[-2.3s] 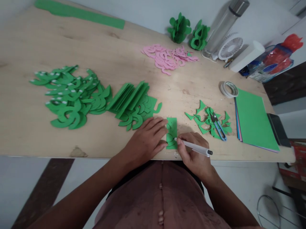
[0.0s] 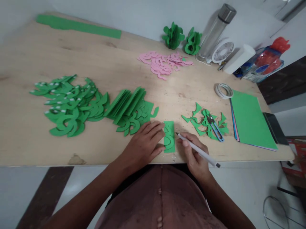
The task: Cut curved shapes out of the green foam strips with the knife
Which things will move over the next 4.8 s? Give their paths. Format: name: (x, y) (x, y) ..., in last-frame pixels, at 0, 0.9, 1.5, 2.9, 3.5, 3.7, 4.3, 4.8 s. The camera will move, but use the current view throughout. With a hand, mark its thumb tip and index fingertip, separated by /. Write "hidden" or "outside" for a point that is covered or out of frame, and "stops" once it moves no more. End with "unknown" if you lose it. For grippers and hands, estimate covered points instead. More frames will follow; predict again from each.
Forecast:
white marker pen: (198, 150) (184, 154) (182, 154) (192, 158) (197, 154) (196, 153) stops
curvy green cutout template: (167, 138) (169, 138) (169, 139) (175, 141) (185, 135) stops
green strip with traced curves: (170, 135) (170, 135) (169, 135) (169, 135) (168, 135) (168, 135) (164, 127) (164, 124)
left hand: (163, 145)/(165, 137) (169, 137)/(168, 138) (167, 146)/(165, 147) (161, 150)/(164, 150) (163, 149)/(164, 153) (162, 149)/(162, 152) (160, 140)/(160, 142) (164, 138)/(166, 133)
right hand: (183, 142)/(179, 137) (175, 145)/(172, 136) (174, 146)/(170, 137) (181, 146)/(179, 141) (187, 142)/(187, 137) (186, 142)/(187, 137) stops

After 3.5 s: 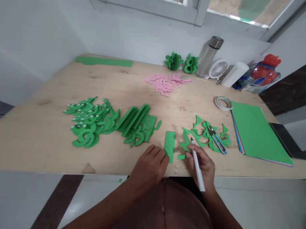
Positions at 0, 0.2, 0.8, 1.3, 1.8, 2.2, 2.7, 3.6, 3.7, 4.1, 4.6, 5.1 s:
green strip with traced curves: (169, 146) (169, 146) (166, 139) (165, 135) (163, 137) (146, 128) (147, 124) (134, 125) stops
stack of folded green strips: (133, 120) (133, 120) (133, 120) (133, 120) (133, 120) (133, 120) (133, 120) (133, 120) (133, 120) (133, 120) (133, 120) (122, 119)
left hand: (165, 160)/(166, 164) (163, 160)/(164, 163) (162, 152)/(162, 153) (166, 150)/(168, 145) (154, 144)/(156, 147) (138, 136)/(139, 141) (147, 138)/(151, 135) (129, 127)/(132, 126) (117, 120)/(119, 121) (128, 118)/(123, 121) (116, 132)/(116, 133) (103, 126)/(103, 129)

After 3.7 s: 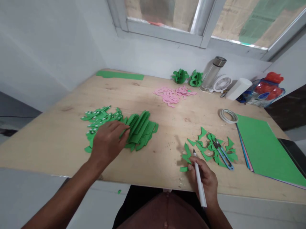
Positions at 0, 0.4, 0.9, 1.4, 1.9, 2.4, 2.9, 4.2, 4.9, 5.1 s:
left hand: (128, 129)/(130, 130) (137, 127)/(132, 130) (125, 140)/(125, 140) (116, 134)/(115, 137) (104, 139)/(106, 140) (119, 144)/(119, 149) (122, 142)/(115, 155) (176, 166)/(172, 171) (148, 152)/(151, 152) (148, 143)/(149, 146)

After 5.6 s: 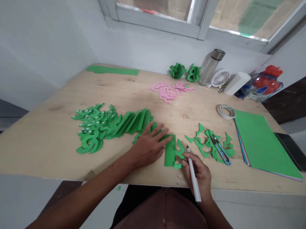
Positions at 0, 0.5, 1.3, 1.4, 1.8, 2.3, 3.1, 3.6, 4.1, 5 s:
white marker pen: (193, 174) (193, 174) (193, 171) (193, 169) (190, 167) (198, 169) (202, 174) (205, 178) (203, 180) (206, 181)
curvy green cutout template: (180, 154) (179, 153) (181, 152) (181, 151) (179, 148) (183, 148) (186, 151) (187, 153) (185, 156) (187, 156)
folded green strip: (170, 151) (170, 151) (170, 148) (170, 148) (170, 145) (172, 148) (159, 138) (166, 158) (168, 166) (166, 159)
folded green strip: hidden hidden hidden hidden hidden hidden (174, 133) (176, 136) (176, 136) (164, 123)
left hand: (163, 146)/(171, 139) (141, 145)/(151, 141) (165, 160)/(167, 160) (168, 163)/(168, 159) (162, 157)/(166, 159) (162, 160)/(166, 164) (151, 141)/(152, 145) (164, 178)/(166, 177) (173, 148)/(170, 144) (163, 172)/(167, 155)
right hand: (183, 162)/(183, 156) (183, 161)/(182, 156) (185, 158)/(184, 154) (185, 157)/(183, 153) (183, 156)/(182, 151) (187, 154)/(186, 149) (189, 157)/(189, 153) (191, 161)/(191, 156) (190, 164)/(190, 159) (192, 165)/(191, 161)

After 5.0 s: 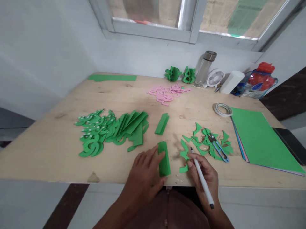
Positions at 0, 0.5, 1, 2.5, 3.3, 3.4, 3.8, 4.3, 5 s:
white marker pen: (202, 178) (200, 180) (184, 168) (178, 169) stops
curvy green cutout template: (184, 155) (184, 157) (172, 151) (170, 153) stops
folded green strip: (164, 159) (171, 151) stops
left hand: (162, 171)/(164, 155) (173, 167)/(178, 155) (162, 163)/(171, 160) (165, 156)/(171, 151) stops
right hand: (188, 163)/(188, 159) (188, 164)/(187, 160) (178, 157)/(175, 152) (174, 163)/(169, 154) stops

